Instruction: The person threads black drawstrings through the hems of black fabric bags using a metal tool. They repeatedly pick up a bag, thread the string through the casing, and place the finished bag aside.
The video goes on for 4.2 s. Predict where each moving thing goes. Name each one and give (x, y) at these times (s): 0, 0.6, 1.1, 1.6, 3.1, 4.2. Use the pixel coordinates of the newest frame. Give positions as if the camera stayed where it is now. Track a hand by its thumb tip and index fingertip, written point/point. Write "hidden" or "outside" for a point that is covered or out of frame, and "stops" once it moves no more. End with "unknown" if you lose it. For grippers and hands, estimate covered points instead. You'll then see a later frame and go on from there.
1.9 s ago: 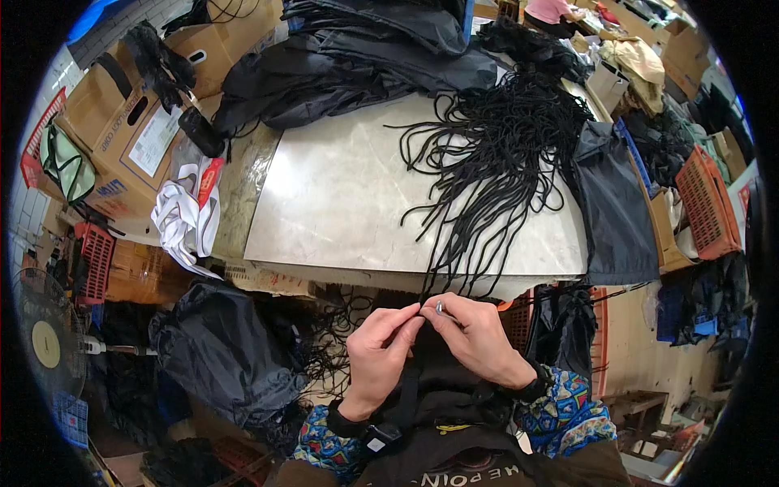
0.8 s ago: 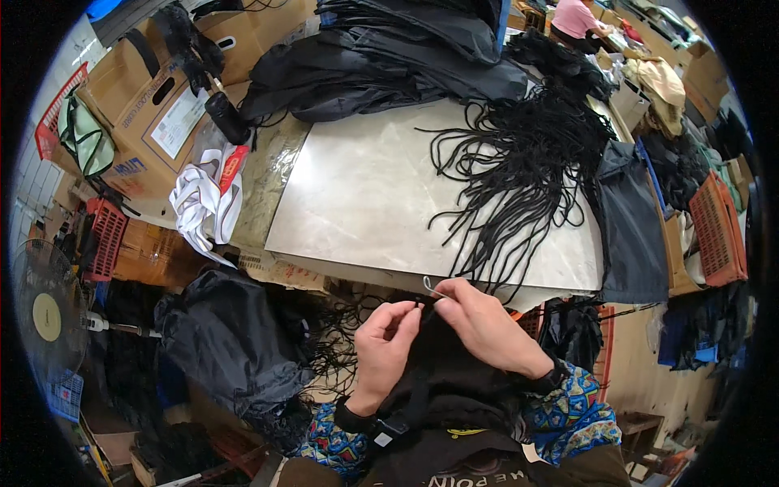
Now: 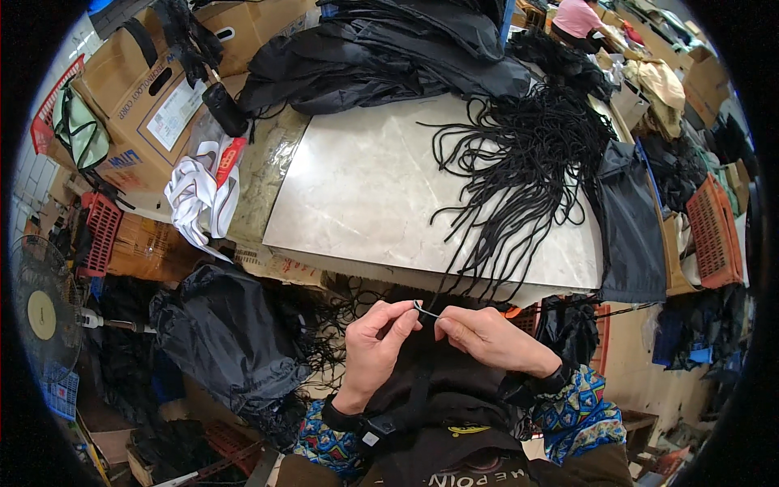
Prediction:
metal threading tool: (430, 313) (433, 320) (432, 331) (385, 447) hidden (483, 285)
black fabric bag: hidden hidden hidden hidden (394, 183) (471, 189)
black drawstring: (441, 282) (441, 289) (441, 298) (401, 310) hidden hidden
left hand: (413, 316)/(417, 302) (414, 322)/(417, 306) (414, 323)/(422, 312) (408, 236)/(410, 227) (323, 218)/(302, 185) (460, 299)/(461, 306)
right hand: (445, 324)/(444, 334) (446, 329)/(447, 341) (442, 343)/(445, 343) (415, 447)/(406, 431) (490, 242)/(489, 233) (477, 303)/(483, 303)

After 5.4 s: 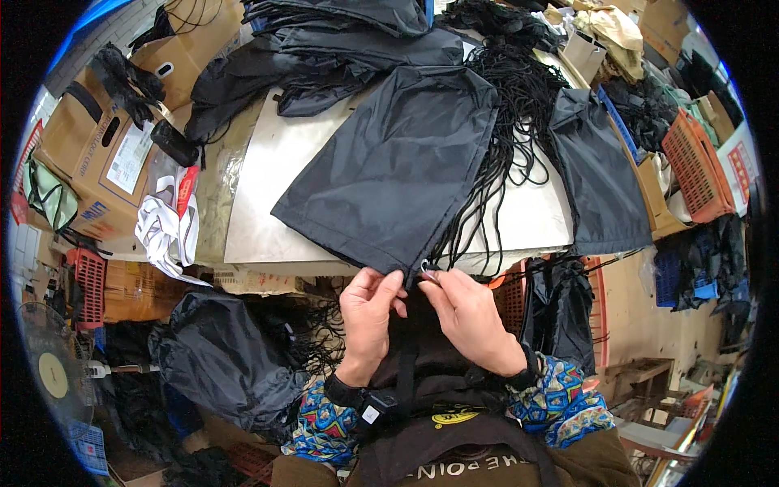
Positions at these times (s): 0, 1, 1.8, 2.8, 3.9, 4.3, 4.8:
metal threading tool: (427, 270) (506, 340) (446, 281) (443, 261) (448, 236) (451, 248) (454, 260)
black fabric bag: (396, 170) (397, 172) (370, 171) (397, 158) (378, 124) (444, 94) (379, 158)
left hand: (396, 272)/(397, 278) (389, 279)/(391, 286) (404, 276)/(408, 285) (424, 250)/(430, 266) (400, 185)/(412, 212) (428, 211)/(421, 210) (298, 214)/(303, 208)
right hand: (428, 290)/(434, 289) (421, 311)/(423, 304) (464, 294)/(452, 277) (453, 263)/(452, 256) (458, 237)/(456, 229) (572, 142)/(567, 103) (703, 292)/(705, 285)

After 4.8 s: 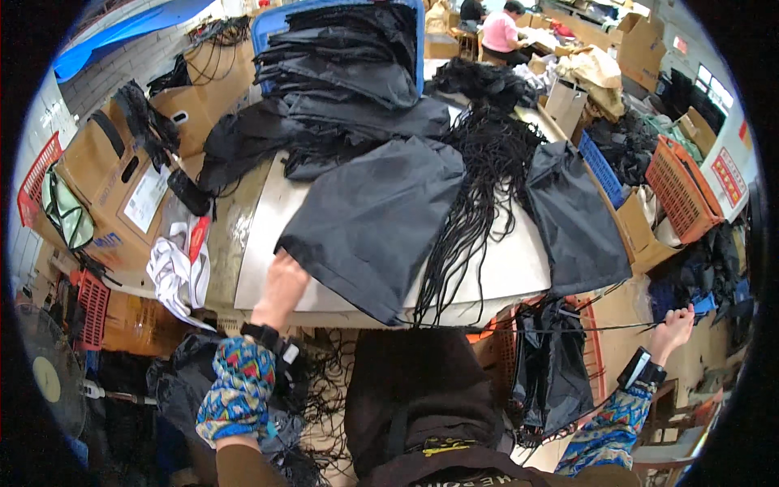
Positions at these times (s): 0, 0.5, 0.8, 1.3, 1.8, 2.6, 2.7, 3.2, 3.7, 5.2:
metal threading tool: (440, 309) (443, 318) (419, 318) (426, 333) (427, 328) (453, 323) (443, 326) (449, 319) hidden (445, 280)
black fabric bag: (375, 222) (386, 232) (392, 228) (397, 233) (395, 231) (401, 235) (393, 235) (427, 224) (467, 227) (435, 189)
black drawstring: (548, 329) (447, 325) (429, 328) (429, 330) (428, 326) hidden hidden hidden hidden (450, 293)
left hand: (303, 269)/(308, 264) (413, 333)/(406, 326) (413, 324)/(415, 330) (407, 312)/(411, 320) (405, 314)/(408, 323) (429, 315)/(429, 322) (378, 296)/(385, 309) (427, 310)/(426, 331) (459, 308)/(451, 308) (418, 278)/(434, 271)
right hand: (690, 308)/(692, 301) (437, 334)/(437, 327) (424, 327)/(425, 324) (442, 345)/(446, 344) (440, 340)/(446, 341) (460, 330)/(457, 320) (454, 337)/(451, 325) (455, 323)/(454, 318) (479, 232)/(496, 168) (444, 311)/(458, 270)

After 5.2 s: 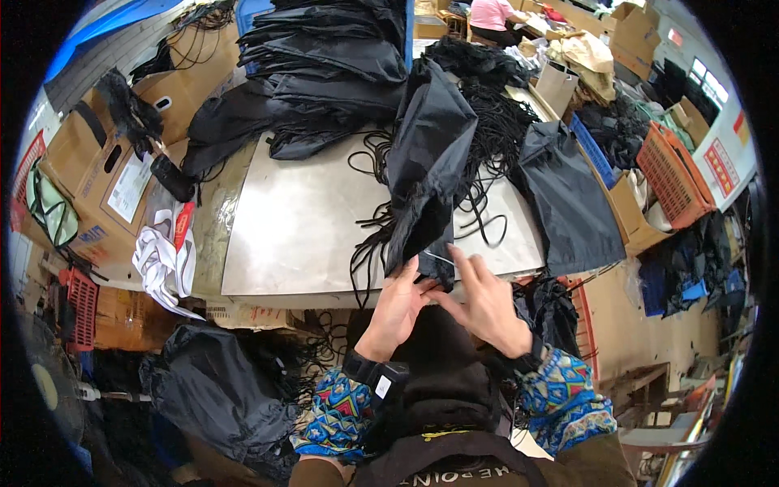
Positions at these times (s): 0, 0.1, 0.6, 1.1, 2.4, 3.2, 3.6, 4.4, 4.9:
metal threading tool: (441, 258) (429, 267) (460, 253) (470, 268) (423, 326) (372, 436) (391, 358) (387, 327) (381, 326)
black fabric bag: (428, 164) (433, 170) (305, 183) (291, 198) (291, 198) (291, 198) (291, 198) (310, 218) (316, 221)
black drawstring: (446, 273) (429, 274) (391, 283) (349, 291) (349, 291) (349, 291) hidden hidden hidden
black drawstring: hidden hidden hidden (445, 253) (410, 294) (394, 309) (394, 348) (393, 321) hidden
left hand: (413, 256)/(429, 249) (402, 248)/(413, 244) (241, 239)/(253, 243) (436, 299)/(438, 286) (399, 322)/(400, 310) (422, 333)/(416, 332) (361, 341)/(343, 347) (332, 297)/(335, 315) (354, 304)/(350, 324)
right hand: (440, 291)/(454, 248) (443, 288)/(449, 264) (468, 272)/(470, 252) (442, 294)/(435, 297) (447, 342)/(437, 324) (400, 434)/(390, 423) (415, 374)/(409, 380) (410, 342)/(403, 339) (387, 334)/(384, 321)

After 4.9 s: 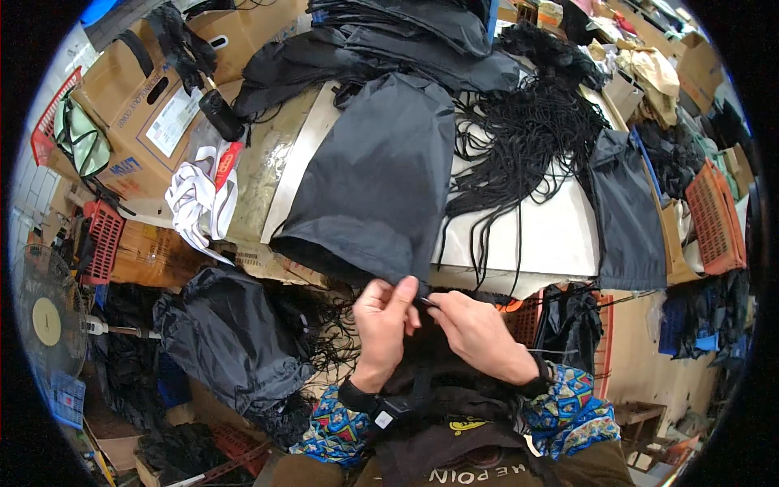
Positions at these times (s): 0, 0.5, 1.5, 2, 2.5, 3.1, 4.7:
metal threading tool: (431, 304) (476, 290) (561, 177) (520, 222) (499, 244) (501, 257) hidden
black fabric bag: (377, 180) (397, 183) (534, 136) (467, 176) (488, 185) (485, 192) (514, 185)
black drawstring: hidden hidden (547, 231) (633, 346) (502, 280) hidden hidden
left hand: (408, 277)/(399, 298) (430, 256)/(430, 278) (504, 277)/(497, 272) (359, 214)/(368, 207) (435, 345)/(435, 329) (462, 298)/(470, 306) (496, 277)/(479, 301)
right hand: (436, 315)/(435, 299) (496, 298)/(487, 286) (539, 191)/(527, 164) (721, 355)/(722, 342) (496, 248)/(482, 246) (511, 271)/(506, 247) (499, 307)/(507, 315)

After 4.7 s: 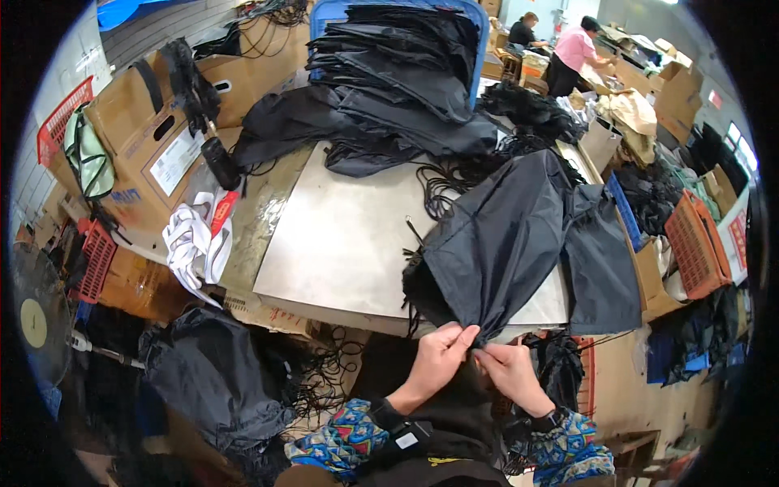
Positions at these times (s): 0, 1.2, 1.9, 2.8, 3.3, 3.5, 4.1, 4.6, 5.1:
metal threading tool: hidden (709, 347) (595, 296) hidden hidden (594, 291) (619, 277) (647, 259) (525, 289)
black fabric bag: (493, 247) (491, 270) (410, 237) (603, 302) (604, 292) (586, 290) (586, 255) (597, 243) (597, 243)
black drawstring: hidden (575, 321) (425, 331) (485, 322) (489, 324) (475, 333) hidden hidden hidden
bundle of black drawstrings: (493, 156) (493, 156) (493, 156) (493, 156) (493, 156) (493, 156) (521, 178) (520, 200) (520, 200)
left hand: (474, 329)/(459, 350) (397, 277)/(365, 246) (347, 298)/(356, 290) (550, 342)/(551, 340) (566, 354)/(568, 350) (558, 371)/(559, 369) (489, 308)/(484, 291) (467, 255)/(468, 239) (493, 321)/(494, 306)

